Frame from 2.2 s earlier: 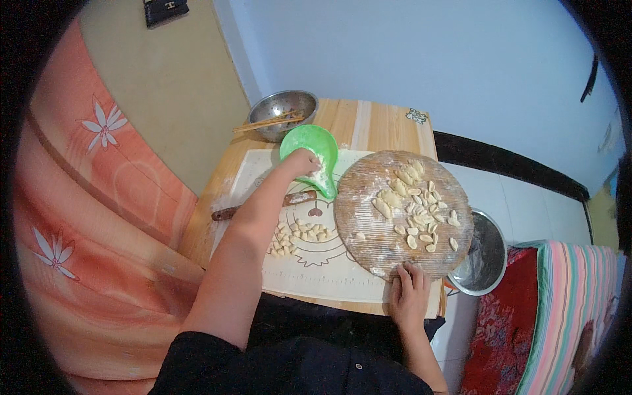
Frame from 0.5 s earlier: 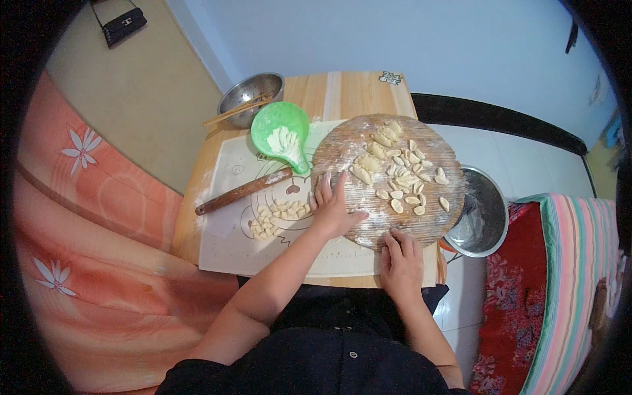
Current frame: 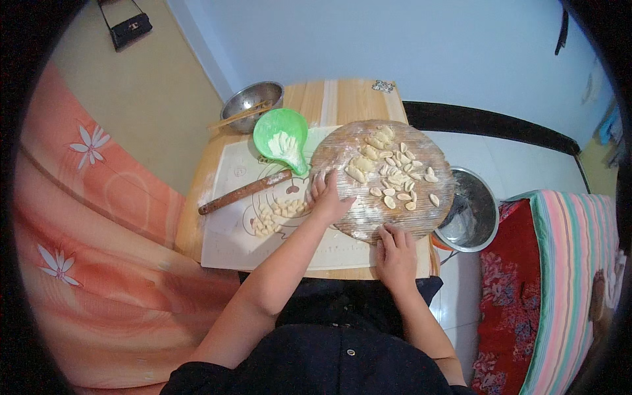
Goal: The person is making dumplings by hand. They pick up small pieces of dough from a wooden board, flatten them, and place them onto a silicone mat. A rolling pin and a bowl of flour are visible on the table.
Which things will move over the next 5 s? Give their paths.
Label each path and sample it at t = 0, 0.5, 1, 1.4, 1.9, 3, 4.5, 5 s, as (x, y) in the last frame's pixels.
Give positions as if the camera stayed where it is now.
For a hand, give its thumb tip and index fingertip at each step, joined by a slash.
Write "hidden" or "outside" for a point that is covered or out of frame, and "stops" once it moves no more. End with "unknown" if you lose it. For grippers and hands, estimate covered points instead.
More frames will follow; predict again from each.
small dough piece: (352, 199) (349, 212) (397, 185) hidden hidden hidden hidden hidden
small dough piece: hidden hidden hidden hidden (303, 208) (335, 202) (330, 188) (329, 189)
left hand: (355, 201)/(332, 169) (351, 216)/(353, 205) (397, 192)/(397, 180) (292, 188)/(297, 181) (299, 206)/(299, 201) (335, 203)/(328, 183) (333, 186)/(324, 167) (332, 190)/(330, 184)

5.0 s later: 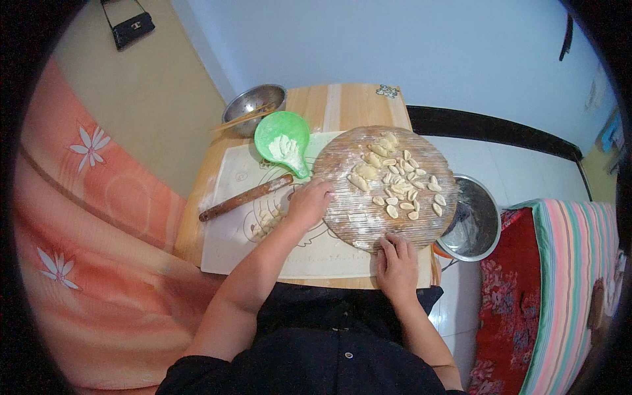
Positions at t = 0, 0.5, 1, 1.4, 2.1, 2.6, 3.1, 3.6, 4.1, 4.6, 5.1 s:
small dough piece: (331, 196) (341, 176) hidden hidden hidden hidden hidden hidden hidden hidden hidden
small dough piece: hidden hidden (310, 217) (314, 200) (339, 201) (348, 205) (343, 210) (347, 209) (347, 195) (335, 194) (364, 192)
left hand: (334, 197)/(332, 191) (330, 188)/(332, 178) (295, 217)/(298, 210) (312, 200)/(309, 192) (334, 205)/(340, 199) (343, 212)/(351, 202) (345, 213)/(345, 210) (349, 210)/(332, 171) (346, 193)/(331, 164) (338, 193)/(334, 192) (365, 187)/(368, 199)

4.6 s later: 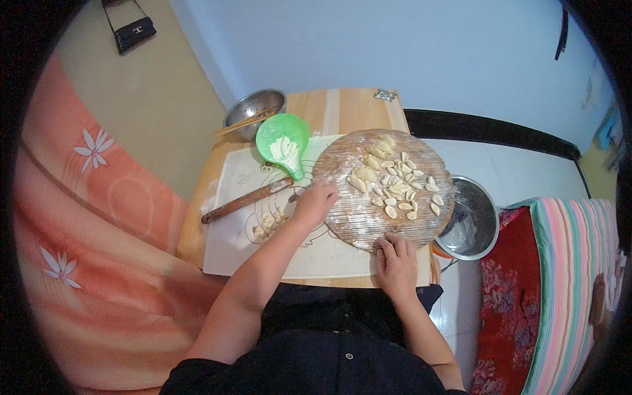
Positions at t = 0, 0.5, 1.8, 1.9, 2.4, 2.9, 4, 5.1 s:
small dough piece: (335, 196) (363, 194) hidden hidden hidden hidden hidden hidden
small dough piece: hidden hidden (308, 204) (313, 201) (351, 215) (354, 219) (339, 204) (366, 208)
left hand: (338, 195)/(334, 194) (364, 189)/(367, 200) (306, 206)/(308, 201) (313, 205)/(314, 200) (352, 218)/(351, 214) (355, 224)/(349, 212) (336, 196)/(338, 192) (364, 211)/(366, 205)

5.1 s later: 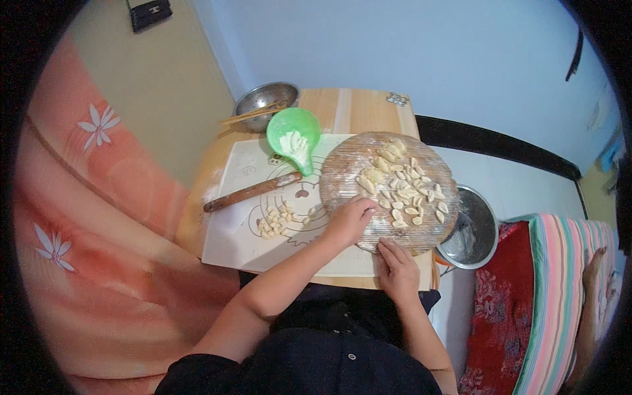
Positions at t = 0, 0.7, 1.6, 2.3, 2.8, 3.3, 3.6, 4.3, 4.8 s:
small dough piece: hidden (357, 231) (362, 214) (346, 209) (341, 210) (345, 212) (375, 189) hidden hidden
small dough piece: hidden hidden hidden hidden hidden hidden hidden (310, 223) (347, 207)
left hand: (370, 212)/(373, 207) (359, 234)/(360, 228) (363, 214)/(349, 176) (346, 197)/(343, 199) (339, 197)/(337, 200) (345, 213)/(343, 208) (372, 191)/(371, 184) (306, 227)/(310, 218) (353, 208)/(347, 203)

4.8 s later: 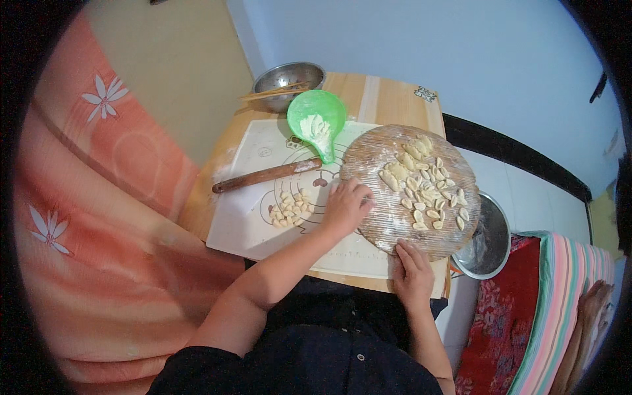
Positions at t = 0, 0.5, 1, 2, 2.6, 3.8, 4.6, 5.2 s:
small dough piece: (367, 201) (366, 211) (368, 214) (364, 201) hidden hidden hidden hidden
left hand: (373, 203)/(368, 198) (369, 215)/(368, 209) (369, 215)/(359, 177) (368, 184)/(368, 194) (370, 232)/(377, 215) (311, 204)/(311, 189) (304, 201)/(307, 187) (314, 198)/(320, 188)
right hand: (400, 262)/(399, 246) (399, 263)/(399, 247) (399, 264)/(399, 247) (398, 262)/(399, 246) (475, 233)/(484, 224) (346, 139)/(336, 129) (372, 182)/(369, 180) (386, 239)/(387, 213)

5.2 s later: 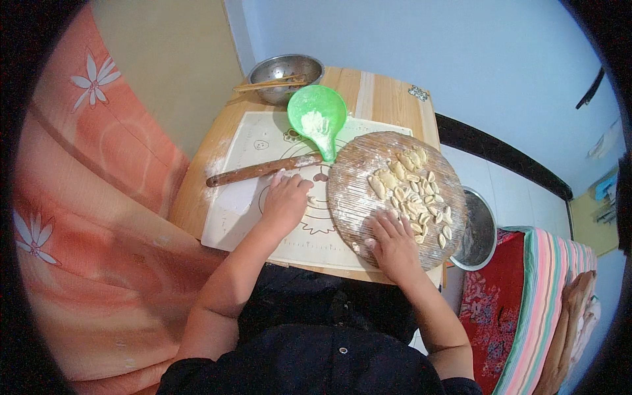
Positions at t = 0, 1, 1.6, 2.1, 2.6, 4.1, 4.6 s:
small dough piece: hidden (352, 210) (333, 234) (368, 221) (367, 217) (360, 175) hidden
left hand: (304, 196)/(310, 187) (341, 213)/(345, 206) (307, 225)/(313, 218) (326, 233)/(333, 224) (344, 251)/(352, 232) (343, 250)/(346, 240) (343, 252)/(346, 241)
right hand: (368, 242)/(373, 218) (358, 224)/(357, 210) (338, 250)/(329, 239) (370, 225)/(366, 210) (367, 217)/(350, 161) (367, 222)/(361, 213) (364, 218)/(345, 159)

